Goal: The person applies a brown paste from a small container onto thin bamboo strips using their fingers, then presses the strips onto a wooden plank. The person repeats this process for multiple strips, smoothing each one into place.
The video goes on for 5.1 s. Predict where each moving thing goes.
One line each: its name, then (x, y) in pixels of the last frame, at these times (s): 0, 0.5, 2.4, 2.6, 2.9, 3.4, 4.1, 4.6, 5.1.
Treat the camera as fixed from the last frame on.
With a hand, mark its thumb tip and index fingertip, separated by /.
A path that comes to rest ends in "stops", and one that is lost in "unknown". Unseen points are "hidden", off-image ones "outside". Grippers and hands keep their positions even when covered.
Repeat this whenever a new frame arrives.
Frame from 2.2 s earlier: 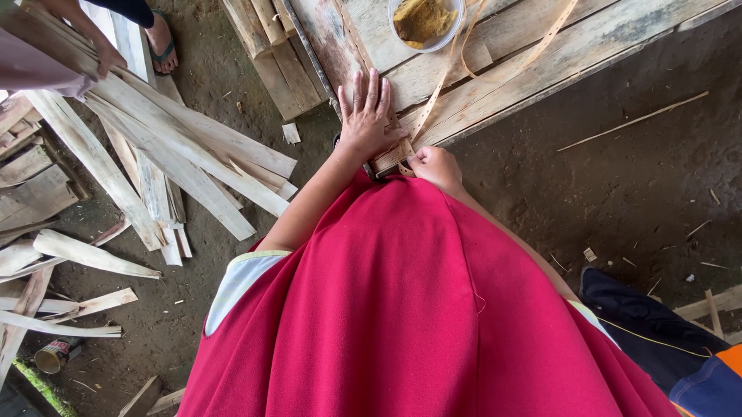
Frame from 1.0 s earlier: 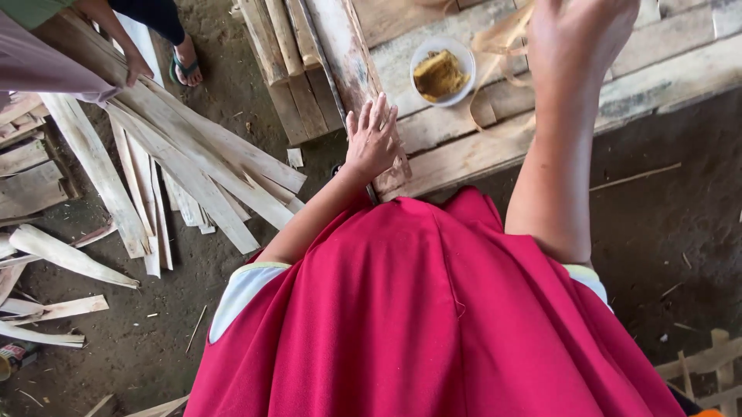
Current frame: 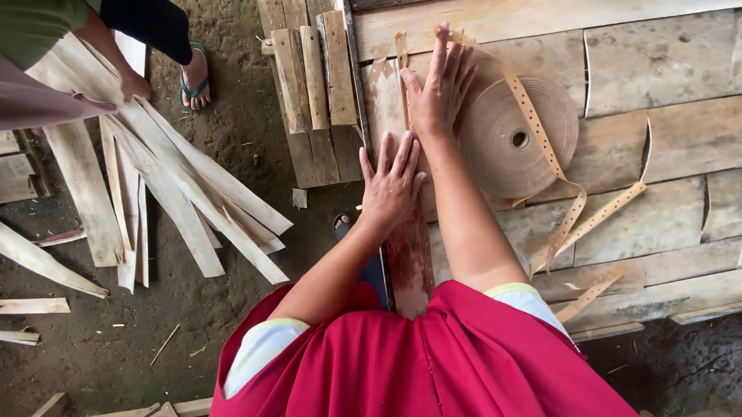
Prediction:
long perforated brown tape strip: (533, 122) (534, 87) (515, 57) (516, 67) (535, 109) (567, 174) (559, 227) (557, 246) (486, 242)
left hand: (423, 175)/(417, 142) (423, 169)/(420, 137) (402, 178)/(406, 136) (399, 166)/(403, 138) (388, 170)/(391, 153) (402, 244)/(401, 210) (404, 245)/(401, 219) (418, 285)/(402, 253) (399, 302)/(405, 260)
right hand: (400, 68)/(445, 29) (396, 30)/outside outside (384, 6)/outside (390, 69)/(406, 37) (397, 111)/(409, 88) (406, 185)/(415, 163) (407, 217)/(412, 196) (413, 271)/(417, 258)

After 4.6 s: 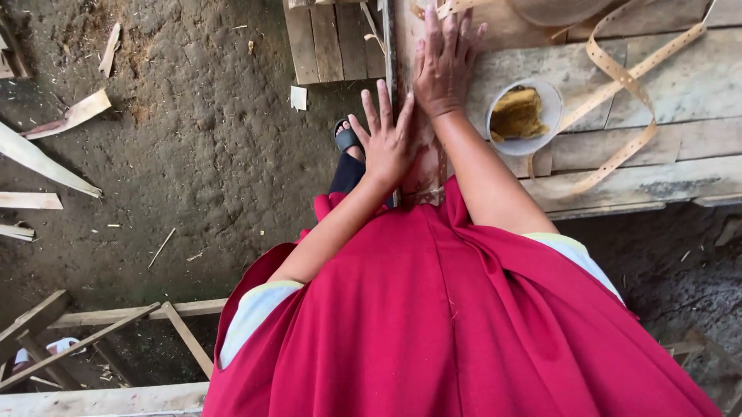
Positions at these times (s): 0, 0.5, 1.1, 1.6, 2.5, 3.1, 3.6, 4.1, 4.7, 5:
long perforated brown tape strip: (603, 64) (513, 75) (554, 110) (635, 228) (549, 123) (554, 116) (531, 189) (644, 176) (636, 208) (615, 230)
left hand: (425, 142)/(411, 95) (402, 158)/(414, 105) (405, 162)/(424, 101) (577, 246)/(582, 228) (489, 166)/(477, 188) (498, 152)/(495, 162) (645, 191)/(620, 211) (609, 200)/(600, 208) (511, 184)/(531, 158) (547, 191)/(543, 192)
right hand: (422, 40)/(431, 7) (422, 119)/(428, 99) (468, 168)/(458, 154) (626, 272)/(626, 260) (618, 124)/(602, 95) (508, 162)/(505, 127) (526, 163)/(505, 126) (732, 118)/(697, 112) outside outside/(741, 192)

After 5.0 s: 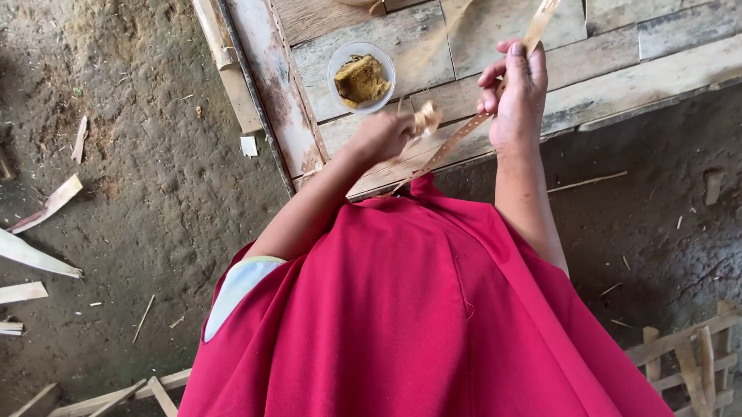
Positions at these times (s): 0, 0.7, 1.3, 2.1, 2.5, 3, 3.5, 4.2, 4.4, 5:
long perforated brown tape strip: (454, 139) (432, 177) (461, 167) (365, 142) (359, 132) (356, 130) (357, 127) (351, 142) stops
left hand: (407, 131)/(406, 133) (384, 115)/(410, 107) (409, 100)/(430, 87) (407, 135)/(400, 99) (404, 131)/(410, 91) (409, 132)/(415, 93) (412, 127)/(417, 93) (414, 119)/(418, 92) (423, 113)/(418, 91) (433, 139)/(418, 91)
right hand: (517, 46)/(500, 52) (438, 81)/(420, 91) (463, 103)/(445, 113) (424, 101)/(411, 112) (420, 115)/(414, 122) (415, 113)/(408, 124) (425, 134)/(423, 137) (426, 147)/(426, 159) stops

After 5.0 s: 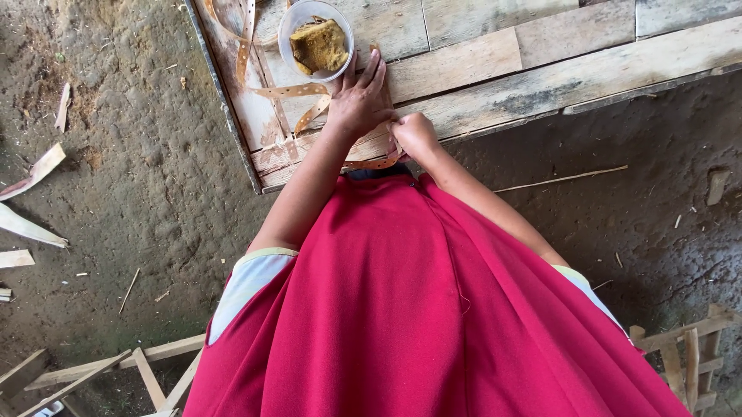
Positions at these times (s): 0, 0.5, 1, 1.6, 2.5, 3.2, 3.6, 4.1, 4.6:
long perforated brown tape strip: (311, 114) (311, 112) (314, 101) (314, 101) (314, 101) (413, 111) (369, 62) (305, 31) (277, 45)
left hand: (398, 116)/(383, 62) (399, 124)/(382, 63) (389, 123)/(370, 52) (394, 123)/(370, 53) (396, 128)/(378, 54) (423, 100)/(403, 48) (346, 113)/(350, 121) (288, 64)/(291, 74) (245, 23)/(255, 42)
right hand: (388, 124)/(386, 141) (388, 126)/(392, 136) (389, 72)/(424, 39) (361, 42)/outside (389, 111)/(413, 66) (423, 69)/(416, 60) outside (309, 39)/(294, 21) (323, 88)/(294, 44)

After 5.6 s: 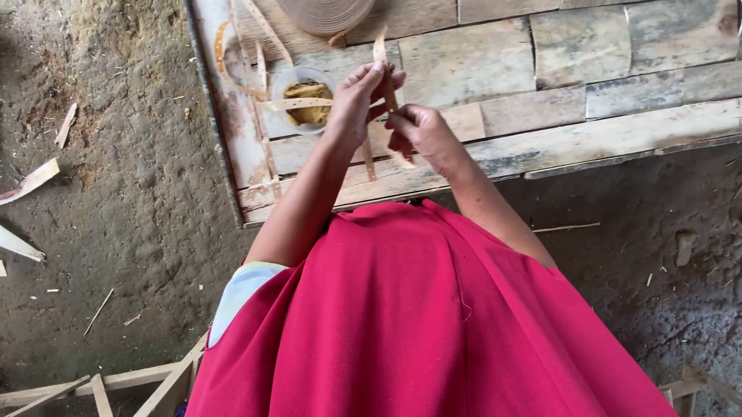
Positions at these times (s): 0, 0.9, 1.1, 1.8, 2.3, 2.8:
long perforated brown tape strip: (388, 90) (324, 131) (322, 128) (300, 120) (279, 64) (295, 50)
left hand: (381, 65)/(388, 68) (263, 80)/(257, 76) (275, 76)/(273, 72) (281, 63)/(279, 66) (231, 4)/(229, 14) outside
right hand: (387, 119)/(387, 127) (346, 149)/(367, 157) (330, 105)/(346, 85) (325, 96)/(288, 37) (294, 106)/(286, 39) (319, 126)/(312, 119)

